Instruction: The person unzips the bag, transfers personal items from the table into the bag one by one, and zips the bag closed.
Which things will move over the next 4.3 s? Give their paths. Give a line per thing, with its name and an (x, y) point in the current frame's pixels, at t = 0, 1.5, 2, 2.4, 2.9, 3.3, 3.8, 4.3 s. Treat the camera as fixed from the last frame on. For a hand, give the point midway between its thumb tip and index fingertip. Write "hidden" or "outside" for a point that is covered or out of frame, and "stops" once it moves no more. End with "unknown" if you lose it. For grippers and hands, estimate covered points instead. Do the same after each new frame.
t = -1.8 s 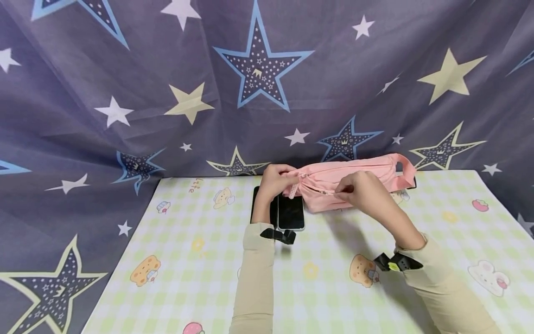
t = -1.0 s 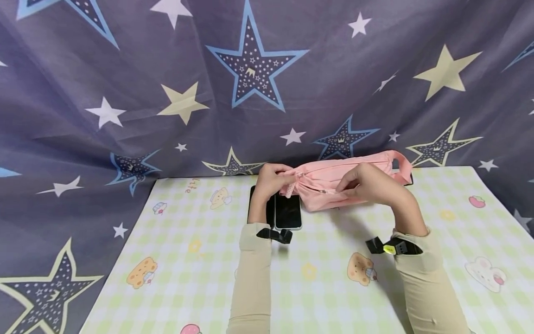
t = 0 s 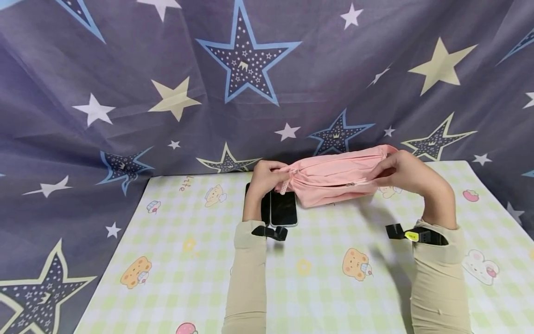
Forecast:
left hand: (284, 172) (284, 173) (284, 174) (284, 174) (285, 175) (289, 172) (295, 169) (305, 169)
right hand: (362, 182) (391, 161) (397, 156) (401, 153) (396, 153) (397, 149) (371, 166) (353, 172)

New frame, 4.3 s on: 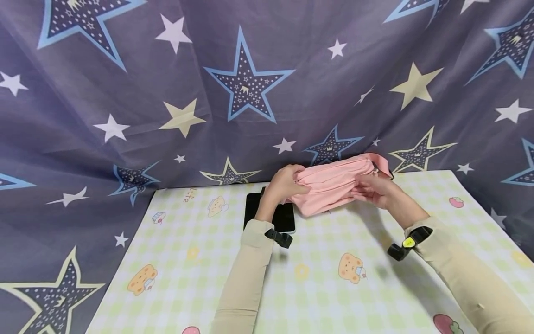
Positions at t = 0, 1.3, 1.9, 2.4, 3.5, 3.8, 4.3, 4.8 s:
pink fabric waist bag: (336, 184) (342, 180) (342, 192) (353, 205) (338, 215) stops
left hand: (301, 178) (323, 182) (327, 176) (330, 182) (311, 189) (306, 193) stops
right hand: (345, 180) (339, 191) (348, 180) (353, 162) (332, 184) (337, 182) (344, 178) (338, 180)

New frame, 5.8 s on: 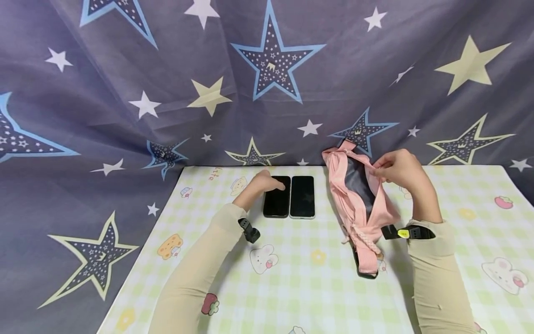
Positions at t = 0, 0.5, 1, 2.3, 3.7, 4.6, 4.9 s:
left hand: (270, 180) (267, 184) (268, 191) (265, 194) (271, 189) stops

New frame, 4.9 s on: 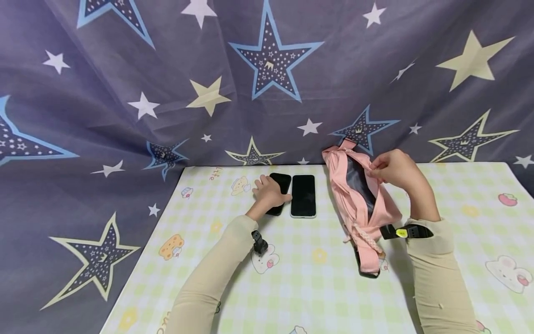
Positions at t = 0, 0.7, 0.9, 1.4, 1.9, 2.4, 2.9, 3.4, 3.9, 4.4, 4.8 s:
black smartphone: (279, 190) (278, 188) (278, 187) (279, 185) (282, 183) (275, 190) (275, 188) (298, 178) (325, 181) (337, 190) (340, 189)
left hand: (273, 186) (272, 186) (272, 185) (270, 180) (272, 175) (270, 173) (266, 174) (287, 167) (314, 170) (323, 177) (328, 181)

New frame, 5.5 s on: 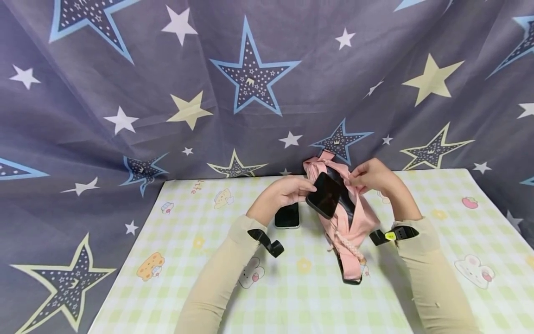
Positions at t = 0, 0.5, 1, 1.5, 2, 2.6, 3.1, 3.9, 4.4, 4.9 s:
black smartphone: (325, 195) (329, 192) (332, 190) (334, 191) (335, 192) (339, 192) (338, 192) (340, 190) stops
left hand: (309, 188) (315, 185) (316, 184) (319, 186) (319, 188) (322, 190) (322, 190) (323, 185) (327, 187) (328, 189)

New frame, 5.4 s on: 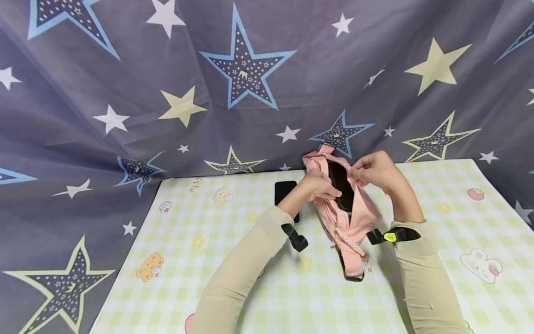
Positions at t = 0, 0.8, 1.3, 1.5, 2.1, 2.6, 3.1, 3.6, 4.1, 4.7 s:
left hand: (328, 191) (327, 191) (311, 179) (295, 171) (279, 182) (283, 191) stops

